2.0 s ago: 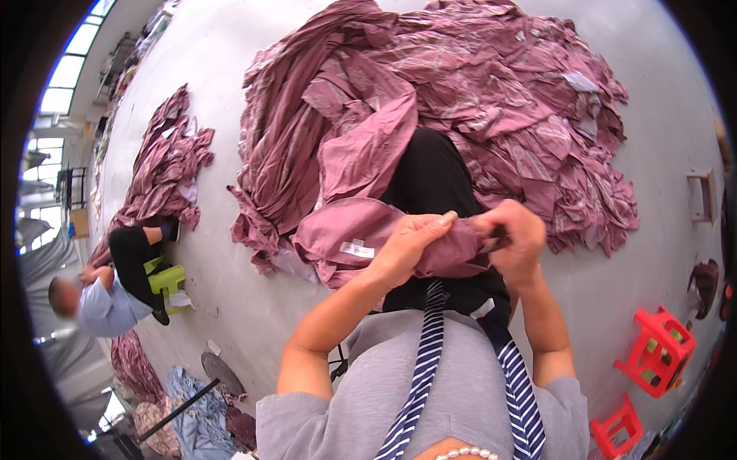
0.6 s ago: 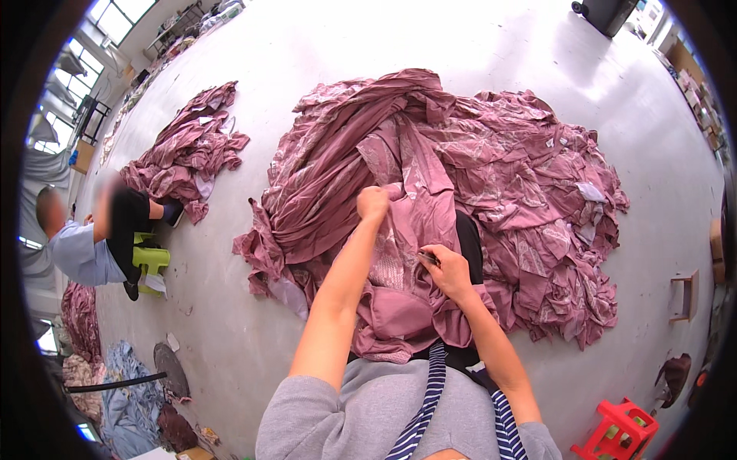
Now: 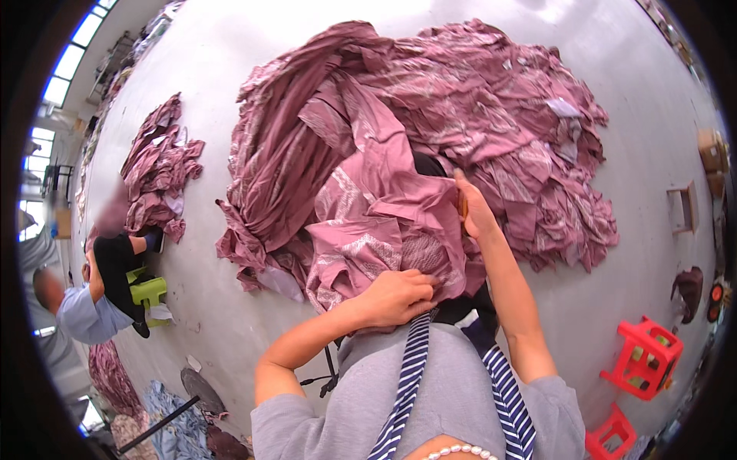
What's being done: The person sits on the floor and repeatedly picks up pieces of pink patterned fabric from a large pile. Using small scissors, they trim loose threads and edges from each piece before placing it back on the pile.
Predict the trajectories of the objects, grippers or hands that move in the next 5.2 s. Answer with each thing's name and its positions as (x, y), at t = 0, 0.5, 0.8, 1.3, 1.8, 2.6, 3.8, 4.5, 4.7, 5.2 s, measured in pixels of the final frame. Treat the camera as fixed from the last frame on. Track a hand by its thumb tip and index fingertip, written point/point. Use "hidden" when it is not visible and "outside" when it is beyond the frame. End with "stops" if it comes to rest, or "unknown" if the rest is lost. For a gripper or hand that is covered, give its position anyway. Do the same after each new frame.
small thread snips: (462, 202) (473, 185) (480, 192) (483, 192) (491, 204) (494, 210) (470, 210) (459, 256) (470, 258) (485, 216)
left hand: (434, 308)/(421, 300) (405, 221)/(401, 211) (451, 262)/(444, 245) (449, 254)/(444, 241) (448, 223)/(447, 219) (430, 222)/(437, 219) (443, 241)/(444, 236) (394, 234)/(396, 227) (402, 237)/(400, 229) (408, 243)/(414, 238)
right hand: (458, 174)/(441, 184) (455, 185)/(448, 185) (465, 187)/(458, 185) (468, 188)/(461, 186) (471, 203)/(466, 188) (484, 207)/(489, 181) (448, 222)/(440, 197) (465, 243)/(465, 230) (451, 247)/(459, 229) (450, 225)/(454, 220)

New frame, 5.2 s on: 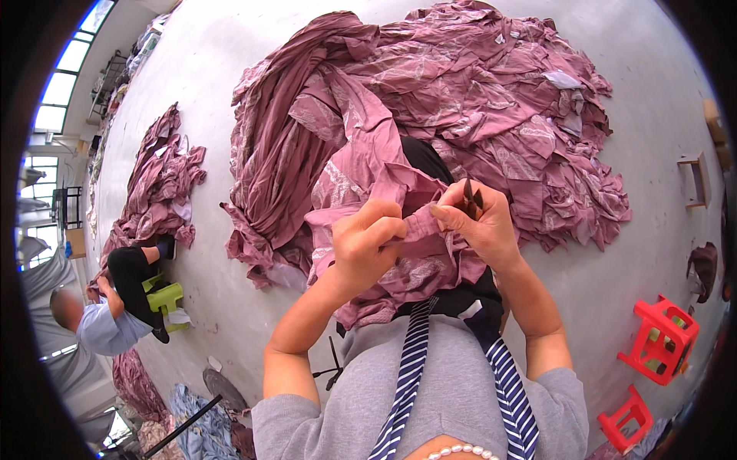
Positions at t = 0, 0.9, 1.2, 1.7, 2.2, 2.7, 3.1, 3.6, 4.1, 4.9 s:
small thread snips: (472, 200) (459, 231) (451, 230) (490, 207) (510, 184) (516, 182) (494, 130) (444, 72) (505, 141) (446, 186)
pink patterned garment: (380, 201) (379, 201) (379, 200) (381, 201) (378, 197) (198, 200) (274, 222) stops
pink patterned garment: (463, 85) (463, 85) (463, 85) (463, 85) (463, 85) (463, 85) (463, 85) (421, 54) (469, 18) (376, 172)
left hand: (395, 233)/(397, 229) (396, 233)/(396, 229) (403, 241)/(403, 234) (399, 240)/(401, 233) (377, 251)/(397, 217) (126, 298)/(110, 296) (231, 296)/(215, 283) (272, 336)/(264, 328) (384, 188)/(384, 183) (318, 253)/(322, 252)
right hand: (434, 212)/(440, 207) (450, 241)/(463, 225) (446, 238)/(460, 223) (478, 208)/(490, 196) (500, 183)/(505, 179) (509, 171)/(511, 180) (487, 121)/(485, 131) (443, 79)/(436, 73) (492, 143)/(493, 155) (431, 196)/(435, 178)

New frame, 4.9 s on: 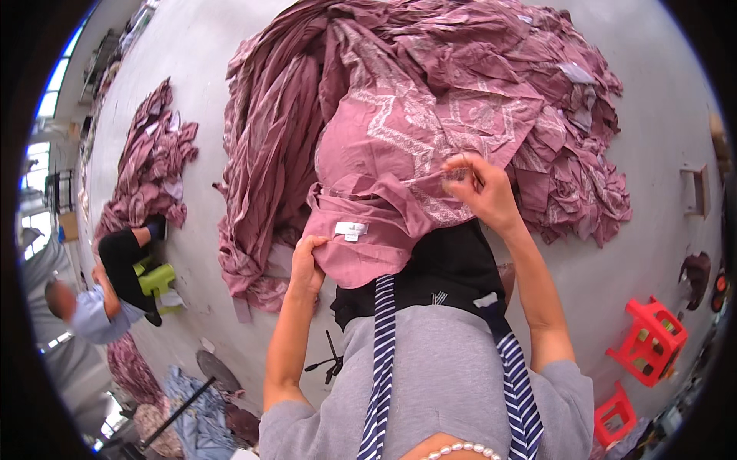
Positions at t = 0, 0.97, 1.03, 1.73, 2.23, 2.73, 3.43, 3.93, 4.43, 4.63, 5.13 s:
small thread snips: (463, 176) (491, 211) (493, 211) (476, 213) (426, 234) (370, 271) (466, 162) (418, 209) (398, 223) (470, 185) (491, 222)
pink patterned garment: (397, 161) (349, 194) (351, 195) (347, 188) (317, 207) (342, 195) (279, 218) (314, 188) (311, 191) (337, 182) (408, 170)
left hand: (319, 238)/(323, 236) (359, 283)/(364, 269) (361, 283)/(365, 267) (410, 278)/(402, 276) (382, 267)/(376, 266) (349, 256)/(349, 232) (377, 256)/(378, 240) (385, 242)/(387, 228) (387, 243)/(386, 231) (375, 248)/(372, 237) (422, 263)/(413, 238)
right hand: (446, 186)/(451, 167) (492, 216)/(487, 206) (493, 214)/(489, 203) (467, 220)/(463, 205) (412, 243)/(415, 232) (378, 277)/(376, 263) (444, 177)/(443, 182) (418, 214)/(425, 196) (400, 228)/(409, 214) (459, 187)/(464, 175) (478, 219)/(485, 224)

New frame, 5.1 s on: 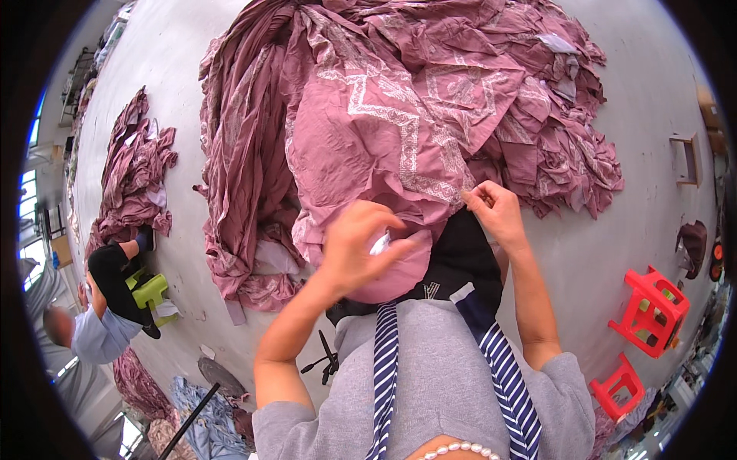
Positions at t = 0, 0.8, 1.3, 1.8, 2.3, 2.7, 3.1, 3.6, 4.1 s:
small thread snips: (478, 197) (458, 201) (459, 201) (450, 208) (450, 216) (451, 206) (441, 224) (433, 224) (458, 205)
left hand: (406, 246)/(394, 221) (384, 211)/(393, 220) (389, 216)/(401, 218) (390, 214)/(403, 216) (387, 215)/(397, 211) (384, 216)/(399, 212) (383, 214)/(396, 209) (388, 215)/(401, 215) (393, 218)/(404, 217)
right hand: (463, 195)/(472, 199) (443, 202)/(450, 197) (441, 207)/(443, 197) (427, 211)/(429, 207) (442, 221)/(451, 205) (443, 208)/(450, 197) (432, 233)/(446, 215) (424, 235)/(440, 219) (449, 200)/(456, 202)

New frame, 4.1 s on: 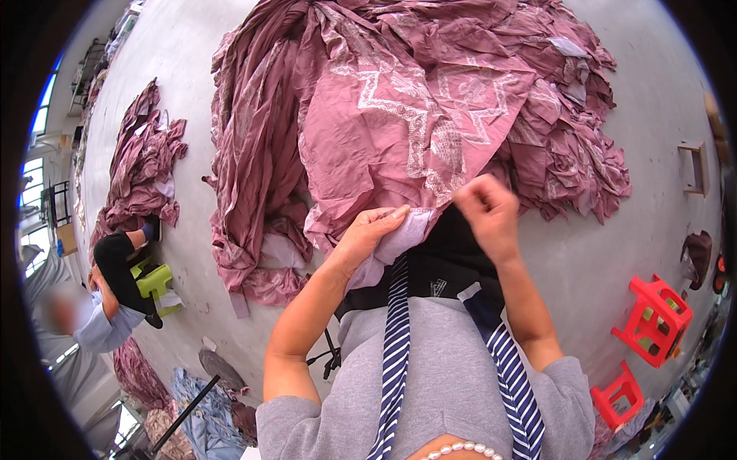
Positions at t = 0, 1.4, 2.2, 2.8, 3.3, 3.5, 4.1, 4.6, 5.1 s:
small thread snips: (466, 201) (411, 129) (372, 205) (345, 259) (496, 180) (510, 190) (447, 232) (475, 167) (499, 182)
pink patterned garment: (387, 136) (292, 103) (271, 34) (385, 185) (410, 194) (420, 196) (394, 187) stops
left hand: (401, 213)/(411, 212) (145, 122)/(149, 101) (70, 115)/(73, 98) (265, 176)/(265, 164) (436, 172)/(441, 161) (434, 178)/(436, 166) (430, 176)/(435, 168) (433, 176)/(441, 158) (437, 180)/(440, 165)
right hand: (457, 196)/(464, 198) (391, 168)/(402, 104) (495, 13)/outside (359, 260)/(346, 245) (493, 174)/(487, 180) (487, 189)/(485, 184) (449, 222)/(448, 192) (473, 175)/(486, 162) (477, 182)/(488, 167)

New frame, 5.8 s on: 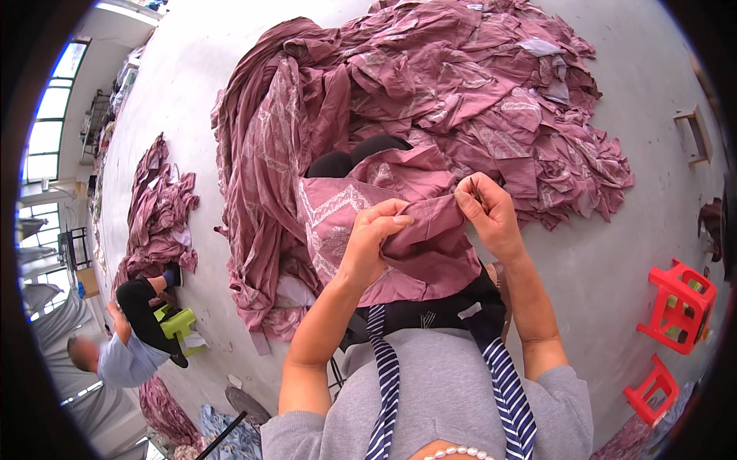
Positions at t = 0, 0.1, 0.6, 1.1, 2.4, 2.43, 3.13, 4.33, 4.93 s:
small thread snips: (476, 193) (476, 201) (455, 213) (464, 213) (465, 163) (466, 168) (427, 228) (423, 200) (415, 213)
pink patterned garment: (374, 224) (376, 222) (375, 219) (374, 217) (367, 211) (366, 211) (345, 213) (348, 233) (350, 234)
left hand: (399, 219)/(414, 214) (397, 222)/(411, 213) (412, 213)/(427, 213) (390, 217)/(408, 209) (230, 250)/(227, 240) (264, 237)/(262, 225) (371, 198)/(382, 184) (366, 207)/(386, 206) (374, 208)/(393, 210)
right hand: (456, 196)/(459, 199) (452, 198)/(459, 195) (448, 220)/(462, 205) (456, 218)/(465, 208) (446, 167)/(446, 164) (447, 170)/(446, 166) (411, 222)/(412, 201) (417, 205)/(430, 183) (410, 228)/(426, 201)

